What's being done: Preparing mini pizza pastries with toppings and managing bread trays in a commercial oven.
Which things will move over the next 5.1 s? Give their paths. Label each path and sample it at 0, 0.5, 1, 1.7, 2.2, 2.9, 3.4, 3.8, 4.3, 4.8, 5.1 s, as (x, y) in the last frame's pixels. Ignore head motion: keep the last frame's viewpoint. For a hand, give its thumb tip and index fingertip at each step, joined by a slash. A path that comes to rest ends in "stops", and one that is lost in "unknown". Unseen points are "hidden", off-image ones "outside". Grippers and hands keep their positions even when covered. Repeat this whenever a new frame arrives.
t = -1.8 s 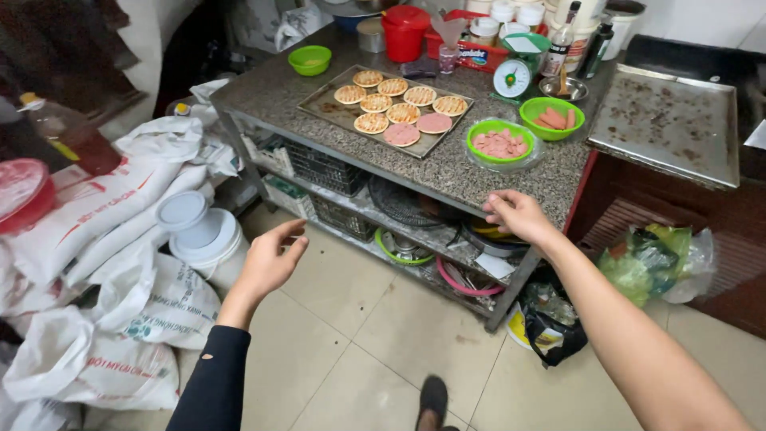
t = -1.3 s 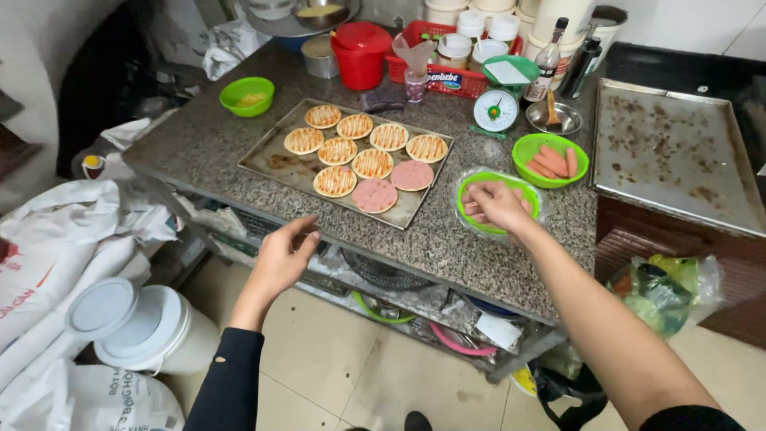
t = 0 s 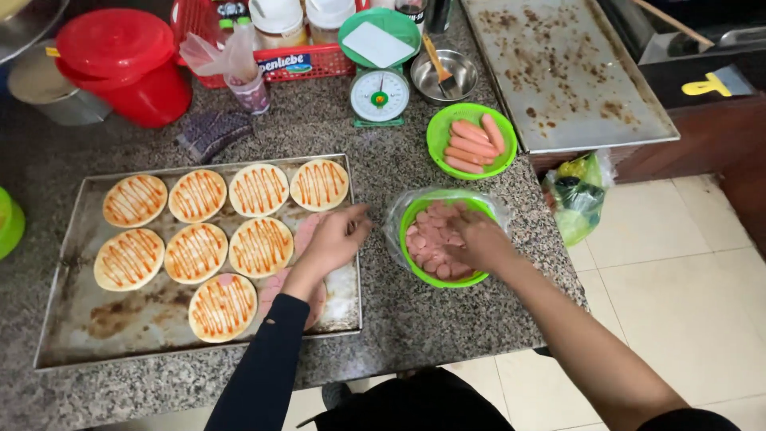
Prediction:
handful of pink sausage slices: hidden hidden hidden (416, 224) (371, 243) (362, 239) (298, 270) (238, 275) (212, 300) (213, 290) (255, 289)
left hand: (368, 224)/(369, 207) (385, 225)/(383, 208) (387, 231)/(386, 213) (388, 232)/(384, 213) (361, 238)/(361, 233) (345, 236)/(344, 241) (284, 271)/(285, 270) (223, 285)/(226, 282) (188, 302)/(191, 303) (194, 294)/(201, 291) (185, 300)/(186, 301)
right hand: (450, 248)/(451, 222) (450, 253)/(462, 226) (454, 231)/(452, 218) (429, 199)/(412, 218) (370, 209)/(357, 243) (356, 225)/(348, 228) (298, 262)/(293, 262) (238, 274)/(239, 268) (215, 289)/(213, 289) (226, 286)/(227, 283) (251, 279)/(242, 277)

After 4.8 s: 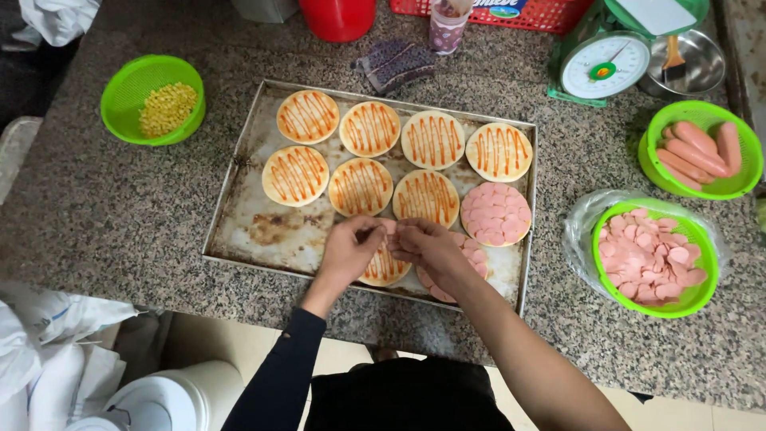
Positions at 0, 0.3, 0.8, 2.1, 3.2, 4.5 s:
handful of pink sausage slices: (393, 231) (426, 240) (429, 244) (409, 243) (417, 243) (419, 250)
left hand: (384, 230)/(385, 229) (365, 232)/(362, 233) (382, 232)/(377, 236) (404, 232)/(398, 229) (382, 239)/(372, 247) (386, 256)/(386, 250)
right hand: (402, 231)/(398, 227) (427, 230)/(413, 224) (431, 230)/(424, 227) (410, 233)/(400, 232) (417, 235)/(410, 237) (417, 241)/(413, 248)

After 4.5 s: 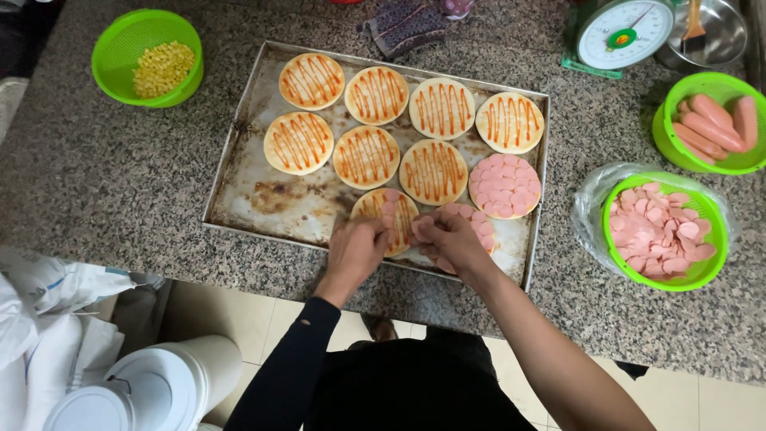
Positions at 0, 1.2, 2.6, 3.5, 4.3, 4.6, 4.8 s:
handful of pink sausage slices: (423, 229) (421, 233) (405, 222) (414, 201) (413, 200) (402, 201) (398, 204)
left hand: (389, 234)/(390, 229) (379, 229)/(376, 229) (369, 205)/(367, 206) (371, 185)/(366, 188) (373, 186)/(366, 192) (382, 188)/(378, 180) (376, 197)/(389, 182)
right hand: (421, 220)/(416, 227) (420, 219)/(411, 224) (404, 214)/(393, 208) (419, 196)/(412, 196) (416, 194)/(409, 196) (411, 194)/(402, 192) (399, 198)/(390, 199)

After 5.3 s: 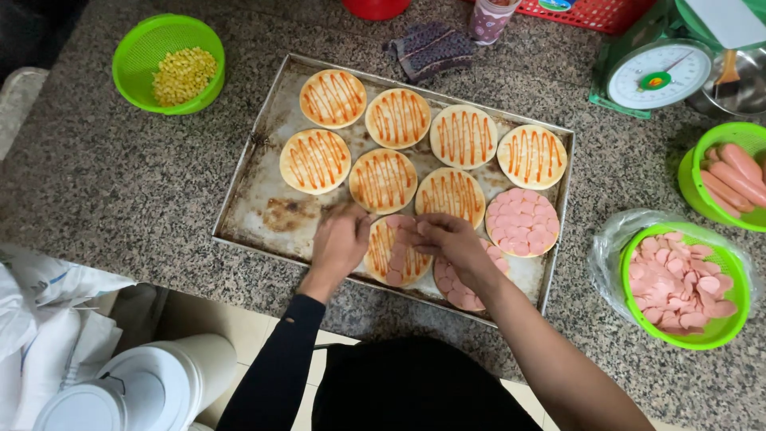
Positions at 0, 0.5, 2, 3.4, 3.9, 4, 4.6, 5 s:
handful of pink sausage slices: (415, 232) (420, 235) (411, 238) (389, 248) (411, 234) (412, 236) (403, 236) (391, 244)
left hand: (365, 217)/(361, 220) (377, 224)/(371, 227) (371, 234)/(363, 238) (387, 250)/(381, 233) (376, 243)/(374, 238) (372, 241)/(361, 248) (370, 245)/(359, 253) (388, 243)/(378, 241)
right hand: (423, 226)/(415, 222) (423, 225)/(417, 224) (410, 228)/(404, 224) (394, 243)/(388, 241) (412, 232)/(405, 226) (412, 233)/(406, 226) (407, 231)/(399, 232) (402, 237)/(389, 233)

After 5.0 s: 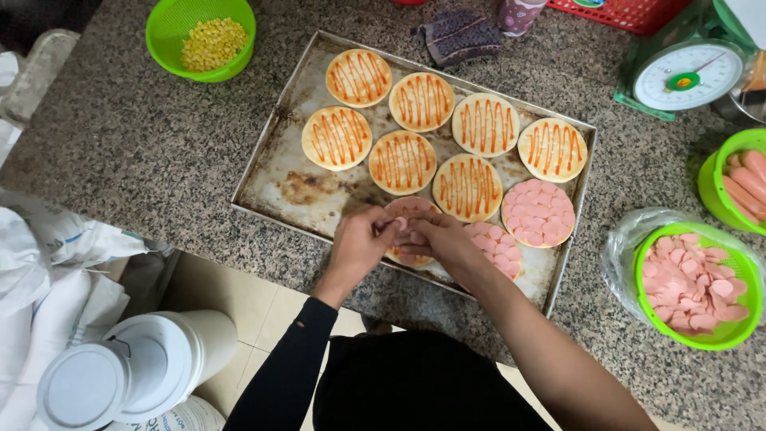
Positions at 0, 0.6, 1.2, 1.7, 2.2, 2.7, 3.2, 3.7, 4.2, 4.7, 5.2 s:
handful of pink sausage slices: (403, 226) (424, 229) (417, 233) (408, 236) (408, 237) (408, 231) (408, 233) (416, 235) (431, 225) (433, 230) (427, 229)
left hand: (401, 223)/(391, 221) (383, 237)/(380, 233) (382, 235)/(372, 239) (401, 237)/(402, 231) (397, 240)/(405, 223) (401, 245)/(399, 233) (394, 230)/(394, 223) (382, 227)/(375, 230) (394, 245)/(388, 246) (393, 241)/(385, 238) (398, 229)/(389, 230)
right hand: (414, 220)/(402, 216) (423, 225)/(413, 216) (416, 229)/(410, 232) (413, 234)/(407, 232) (411, 232)/(404, 234) (419, 223)/(414, 229) (419, 227)/(407, 230) (424, 227)/(411, 235) (443, 220)/(432, 227) (446, 223)/(433, 228) (439, 220)/(429, 226)

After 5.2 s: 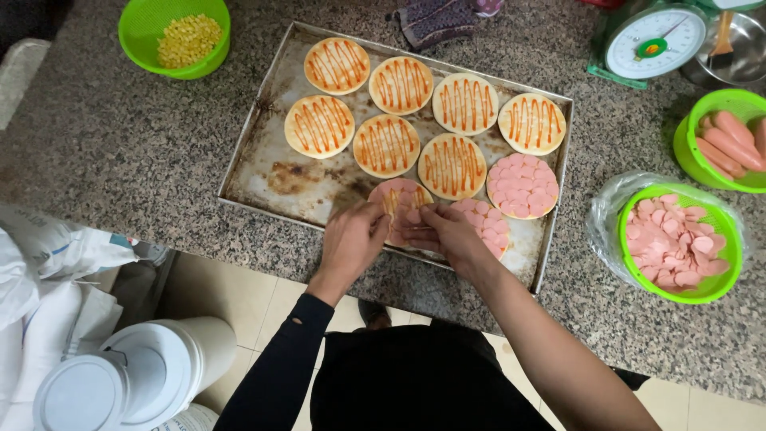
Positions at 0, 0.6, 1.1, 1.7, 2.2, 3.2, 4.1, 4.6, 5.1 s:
handful of pink sausage slices: (414, 217) (399, 209) hidden hidden hidden hidden hidden hidden hidden
handful of pink sausage slices: hidden hidden hidden hidden hidden hidden (686, 219) (693, 231) (721, 222)
left hand: (385, 217)/(377, 218) (393, 206)/(392, 211) (373, 193)/(368, 192) (384, 196)/(377, 199) (403, 186)/(391, 194) (637, 217)/(628, 210) (648, 228)/(640, 220) (649, 237)/(641, 229) (655, 238)/(647, 229)
right hand: (426, 206)/(417, 213) (404, 213)/(398, 210) (419, 200)/(412, 205) (425, 196)/(418, 203) (464, 190)/(453, 194) (661, 217)/(679, 196) (680, 216)/(676, 204) (699, 213)/(681, 208) (744, 201)/(712, 194)

